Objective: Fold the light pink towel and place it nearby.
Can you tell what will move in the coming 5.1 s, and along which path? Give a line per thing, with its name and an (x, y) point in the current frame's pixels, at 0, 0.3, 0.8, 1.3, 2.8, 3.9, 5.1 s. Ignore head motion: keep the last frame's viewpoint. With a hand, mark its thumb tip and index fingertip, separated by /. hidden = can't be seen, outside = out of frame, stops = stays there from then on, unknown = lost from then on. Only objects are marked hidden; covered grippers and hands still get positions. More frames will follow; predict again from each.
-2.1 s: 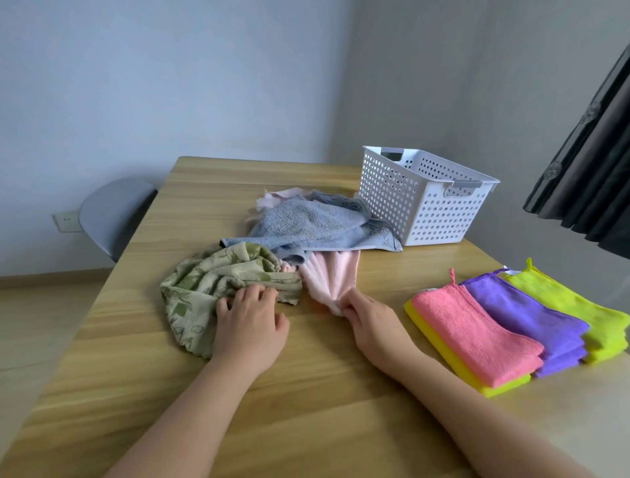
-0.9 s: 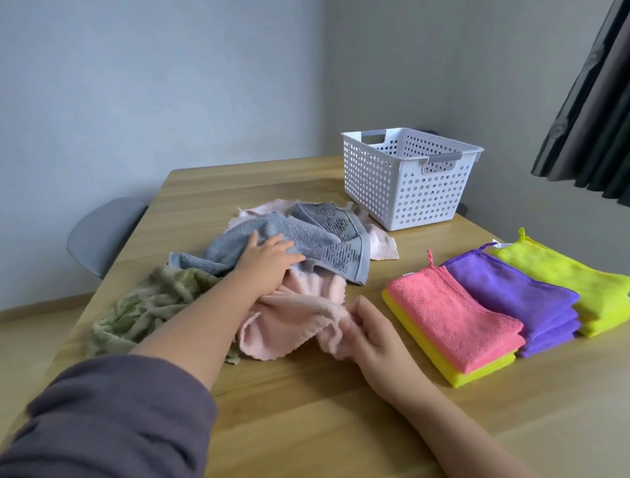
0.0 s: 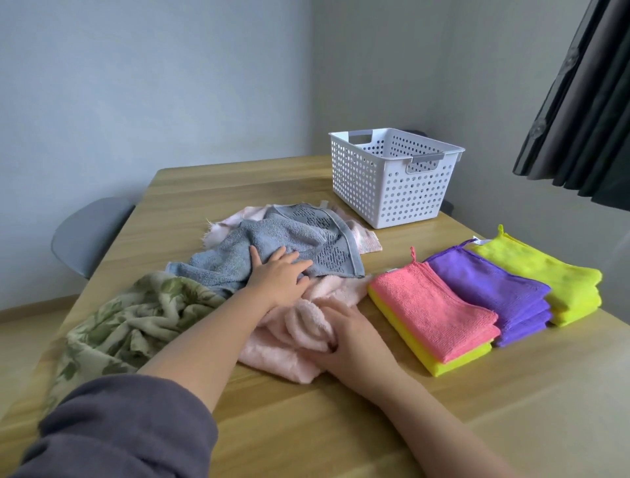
light pink towel: (300, 330) (339, 328) (334, 310) (299, 326) (375, 249) (280, 388) (268, 445)
left hand: (307, 273)/(312, 257) (294, 266)/(307, 254) (315, 299)/(305, 287) (225, 312)/(234, 297) outside (36, 109)/(17, 123) outside
right hand: (302, 354)/(307, 330) (363, 313)/(369, 319) (353, 291)/(359, 300) (343, 308)/(354, 310) outside (510, 88)/(487, 124) (457, 465)/(439, 465)

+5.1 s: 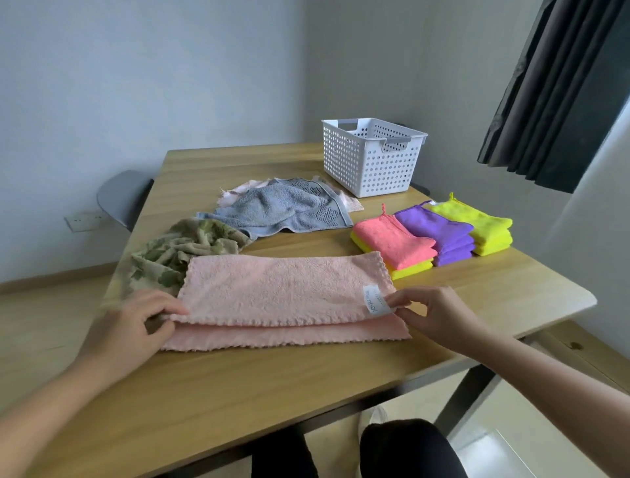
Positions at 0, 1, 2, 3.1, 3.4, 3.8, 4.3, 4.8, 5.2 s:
light pink towel: (285, 296) (276, 308) (287, 308) (273, 297) (291, 298) (303, 303) (303, 303) (326, 255) (325, 257)
left hand: (175, 322)/(189, 318) (360, 361)/(357, 359) (378, 318)/(383, 309) (328, 325)/(335, 313) (286, 349)/(290, 342) (219, 362)/(222, 351) (194, 357)/(203, 349) (198, 212)/(204, 199) (220, 180)/(231, 196)
right hand: (398, 313)/(386, 310) (396, 335)/(386, 325) (402, 340)/(400, 310) (403, 278)/(399, 283) (414, 273)/(414, 281) (421, 281)/(418, 283) (420, 280)/(419, 282) (472, 187)/(467, 195) (453, 196)/(444, 202)

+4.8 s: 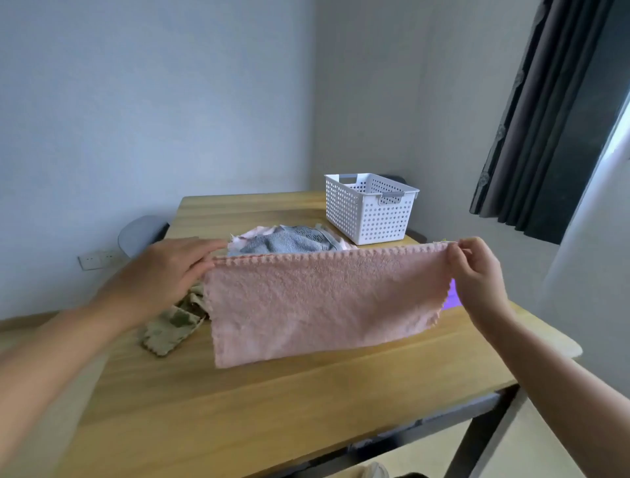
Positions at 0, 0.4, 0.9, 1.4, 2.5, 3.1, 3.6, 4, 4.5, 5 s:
light pink towel: (325, 304) (324, 305) (330, 376) (333, 378) (331, 312) (330, 318) (310, 362) (310, 286) (311, 301) (327, 329)
left hand: (217, 265)/(223, 253) (237, 237)/(245, 251) (343, 290)/(329, 299) (341, 306)/(335, 309) (222, 256)/(227, 272) (200, 255)/(208, 275) (215, 297)/(212, 319) (205, 238)/(208, 256) (209, 234)/(203, 257) (326, 259)/(321, 277)
right hand: (451, 246)/(447, 252) (436, 253)/(429, 258) (331, 303)/(335, 310) (336, 311)/(337, 312) (438, 275)/(426, 288) (458, 270)/(456, 292) (405, 308)/(405, 322) (416, 250)/(410, 265) (407, 250)/(408, 270) (340, 260)/(338, 280)

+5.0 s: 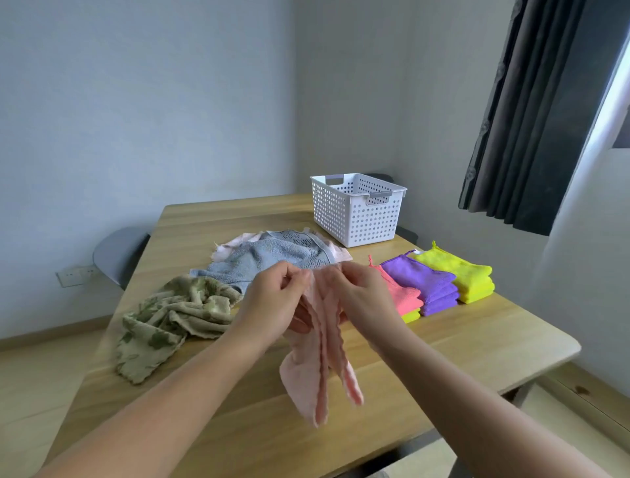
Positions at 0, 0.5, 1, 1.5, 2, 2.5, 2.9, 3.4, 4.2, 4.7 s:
light pink towel: (315, 345) (329, 357) (343, 373) (353, 367) (363, 343) (364, 349) (356, 347) (365, 356) (353, 364) (342, 341)
left hand: (311, 268)/(306, 288) (315, 265)/(322, 288) (346, 307)/(336, 277) (337, 346)/(332, 312) (297, 379)/(306, 348) (303, 370)/(304, 360) (307, 336)/(324, 298) (330, 364)/(320, 363) (308, 362)/(311, 348) (299, 339)/(266, 328)
right hand: (327, 268)/(326, 290) (329, 273)/(339, 304) (347, 285)/(334, 309) (372, 294)/(365, 305) (390, 283)/(380, 292) (370, 289)/(365, 298) (398, 274)/(385, 280) (388, 280)/(381, 291) (381, 282)/(378, 293) (374, 273)/(378, 287)

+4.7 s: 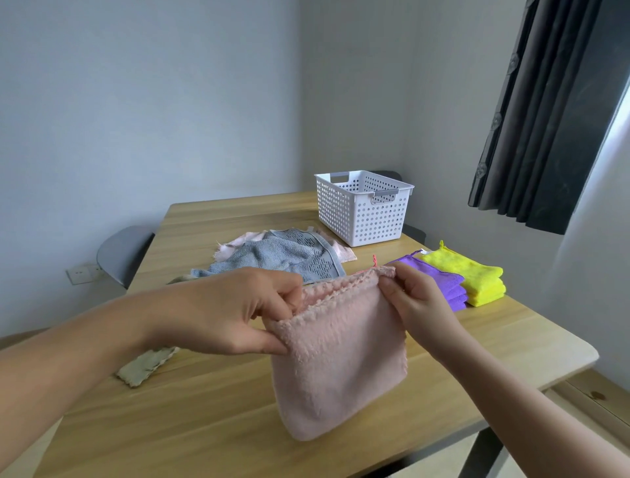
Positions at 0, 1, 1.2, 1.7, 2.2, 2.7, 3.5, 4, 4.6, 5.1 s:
light pink towel: (340, 350) (319, 372) (316, 372) (309, 372) (313, 370) (311, 373) (324, 379) (335, 376) stops
left hand: (294, 348)/(258, 337) (276, 329)/(263, 312) (273, 312)/(266, 295) (281, 412)/(294, 374) (269, 397)/(275, 357) (265, 422)/(289, 370) (259, 357)/(258, 345) (287, 375)/(280, 369) (277, 385)/(258, 372) (281, 390)/(263, 387)
right hand: (376, 277)/(381, 291) (349, 313)/(349, 319) (339, 314)/(339, 291) (299, 359)/(312, 329) (300, 359)/(312, 328) (299, 358)/(311, 326) (297, 350)/(290, 320) (304, 366)/(291, 345) (301, 374)/(290, 355) (302, 377)/(288, 355)

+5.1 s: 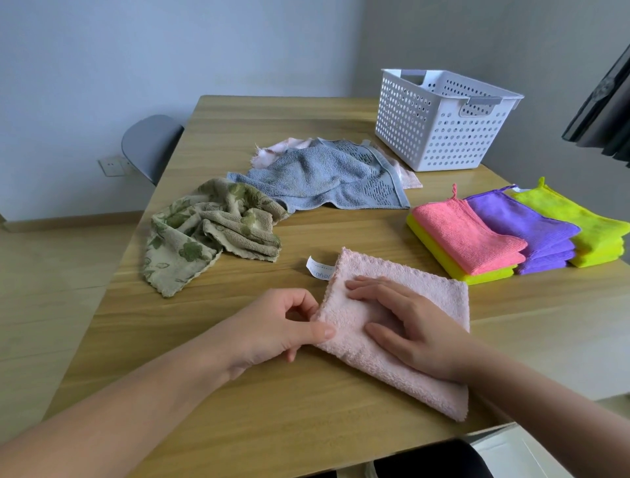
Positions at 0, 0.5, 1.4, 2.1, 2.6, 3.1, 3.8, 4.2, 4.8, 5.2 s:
left hand: (342, 336)/(318, 327) (322, 347)/(306, 338) (324, 350)/(343, 325) (326, 343)/(332, 331) (325, 339)/(327, 322) (328, 344)/(334, 341) (340, 366)/(343, 339) (336, 342)/(340, 339) (337, 353)/(330, 361) (318, 335)/(308, 333)
right hand: (365, 322)/(347, 292) (353, 332)/(331, 291) (362, 327)/(344, 279) (347, 258)/(348, 254) (390, 239)/(385, 245) (405, 245)/(401, 249) (365, 259)/(361, 247) (368, 263)/(366, 238) (364, 307)/(360, 263) (370, 306)/(359, 266)

